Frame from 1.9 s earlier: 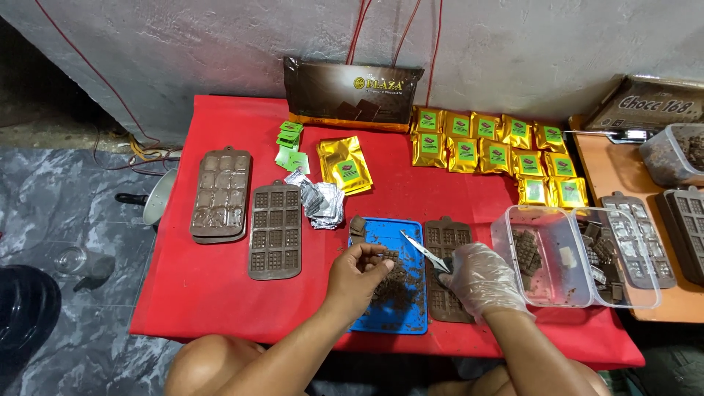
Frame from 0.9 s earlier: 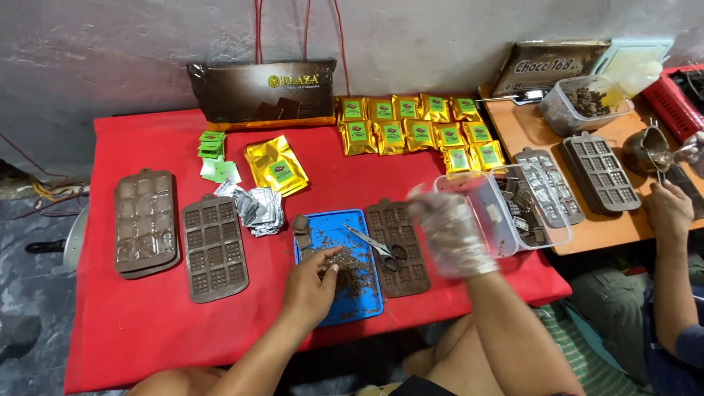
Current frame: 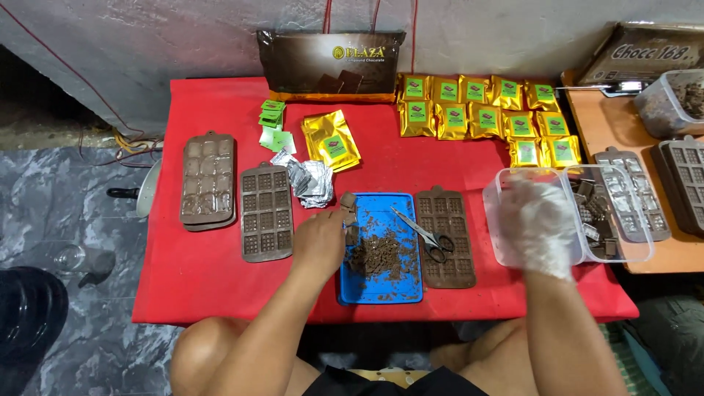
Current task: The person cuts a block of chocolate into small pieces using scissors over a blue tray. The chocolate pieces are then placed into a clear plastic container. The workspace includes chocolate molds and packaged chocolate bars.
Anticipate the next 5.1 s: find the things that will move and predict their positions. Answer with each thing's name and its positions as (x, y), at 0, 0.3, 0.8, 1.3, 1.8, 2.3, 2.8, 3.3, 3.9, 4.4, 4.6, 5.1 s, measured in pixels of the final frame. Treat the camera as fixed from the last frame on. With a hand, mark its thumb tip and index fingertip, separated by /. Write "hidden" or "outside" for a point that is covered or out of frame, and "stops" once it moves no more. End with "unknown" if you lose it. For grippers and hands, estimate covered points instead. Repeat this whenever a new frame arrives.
metal scissors with black handles: (425, 234) (421, 231) (422, 231) (423, 231) (420, 232) (417, 229) (406, 227) (409, 233) (405, 241) (409, 232) (411, 227) (413, 224)
left hand: (341, 231)/(342, 217) (348, 241)/(347, 233) (343, 244)/(348, 239) (350, 231)/(352, 231) (360, 233)/(367, 234) (367, 238)/(364, 226) (379, 264)/(392, 223) (373, 258)/(366, 212) (377, 262)/(375, 221) (375, 259)/(373, 220) (375, 258)/(375, 224) (372, 235)/(369, 227)
right hand: (493, 212)/(494, 204) (433, 236)/(440, 231) (439, 255)/(450, 245) (438, 256)/(449, 249) (440, 244)/(446, 248) (433, 245)/(447, 241) (426, 252)/(443, 227) (428, 258)/(451, 238) (423, 267)/(448, 248) (431, 260)/(452, 249) (430, 251)/(452, 240) (420, 243)/(440, 244)

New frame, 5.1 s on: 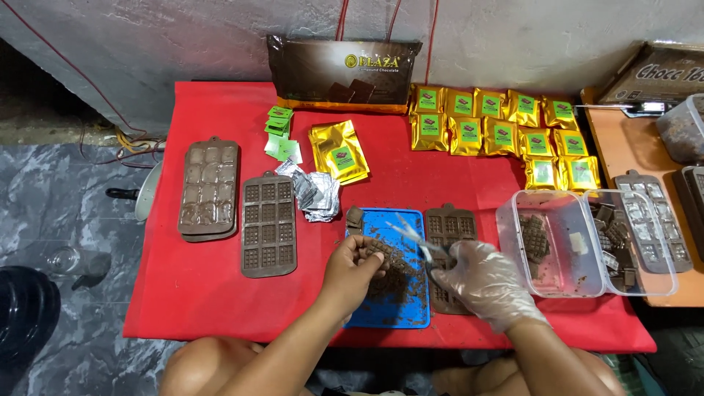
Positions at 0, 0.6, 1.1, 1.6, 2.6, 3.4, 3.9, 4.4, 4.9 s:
metal scissors with black handles: (422, 244) (406, 284) (405, 286) (406, 284) (415, 274) (406, 284) stops
small waffle-patterned chocolate piece: (376, 251) (372, 245) (374, 243) (373, 242) (372, 242) (372, 242) (366, 241) stops
left hand: (379, 256)/(377, 247) (376, 250)/(368, 246) (376, 247)/(366, 245) (375, 246)/(365, 245) (375, 247)/(365, 245) (375, 246)/(365, 244) (368, 245)/(371, 248) (368, 242)/(366, 234) (369, 243)/(368, 236)
right hand: (431, 266)/(451, 267) (412, 316)/(408, 319) (409, 296)/(417, 319) (405, 304)/(418, 315) (426, 312)/(429, 312) (418, 306)/(419, 301) (416, 286)/(431, 308) (415, 287)/(424, 316) (410, 307)/(428, 318)

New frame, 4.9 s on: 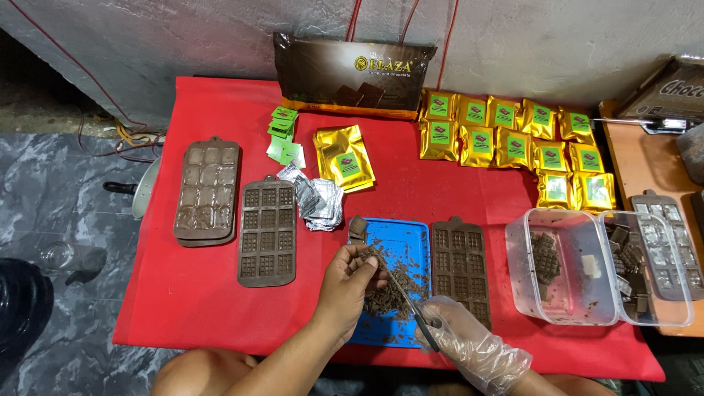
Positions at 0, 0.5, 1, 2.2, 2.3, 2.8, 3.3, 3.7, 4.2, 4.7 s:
metal scissors with black handles: (409, 303) (408, 302) (413, 300) (420, 299) (425, 293) (428, 283) stops
small waffle-patterned chocolate piece: (370, 254) (370, 254) (369, 255) (373, 258) (374, 257) (380, 263) (383, 268) stops
left hand: (372, 259)/(372, 251) (371, 258)/(371, 250) (372, 259)/(371, 251) (379, 264)/(378, 256) (378, 264)/(381, 256) (384, 270)/(385, 263) (386, 273)/(383, 267) stops
right hand: (412, 329)/(430, 341) (413, 327)/(429, 336) (417, 323)/(430, 333) (421, 319)/(430, 321) (429, 316)/(432, 321) (449, 311)/(447, 288) (463, 309)/(455, 285) (451, 309)/(466, 304) (460, 310)/(456, 282) (459, 308)/(468, 306)

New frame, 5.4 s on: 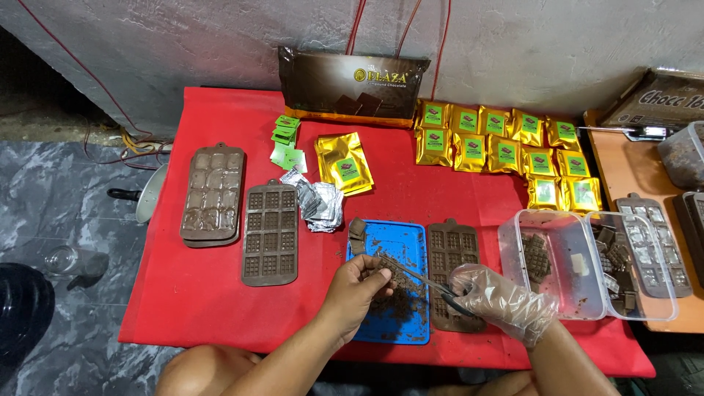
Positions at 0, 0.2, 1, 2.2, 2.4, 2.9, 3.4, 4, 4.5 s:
metal scissors with black handles: (427, 282) (432, 277) (440, 273) (427, 283) (428, 283) (426, 283) (429, 283) (427, 281) (431, 277)
left hand: (387, 271)/(384, 267) (386, 270)/(384, 265) (386, 271)/(376, 261) (382, 266)/(375, 254) stops
right hand: (453, 302)/(460, 299) (448, 300)/(451, 286) (469, 289)/(457, 270) (460, 301)/(452, 278) (463, 304)/(451, 279) (445, 305)/(463, 307) (463, 302)/(451, 279) (457, 302)/(449, 282) (462, 300)/(450, 276)

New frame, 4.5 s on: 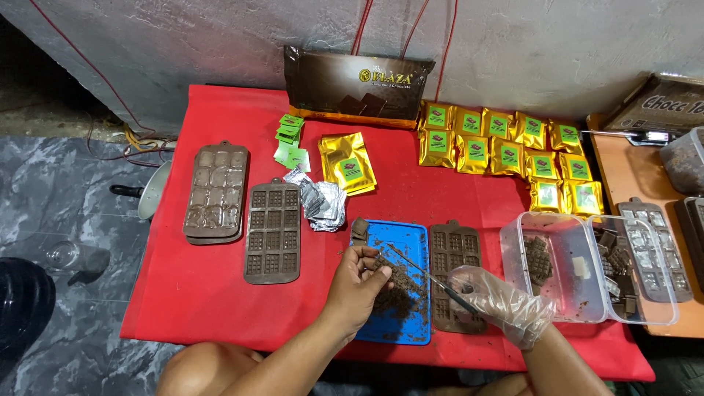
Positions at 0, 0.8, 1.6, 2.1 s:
right hand: (463, 301)/(451, 277) (471, 293)/(458, 281) (451, 303)/(466, 309) (447, 305)/(468, 306)

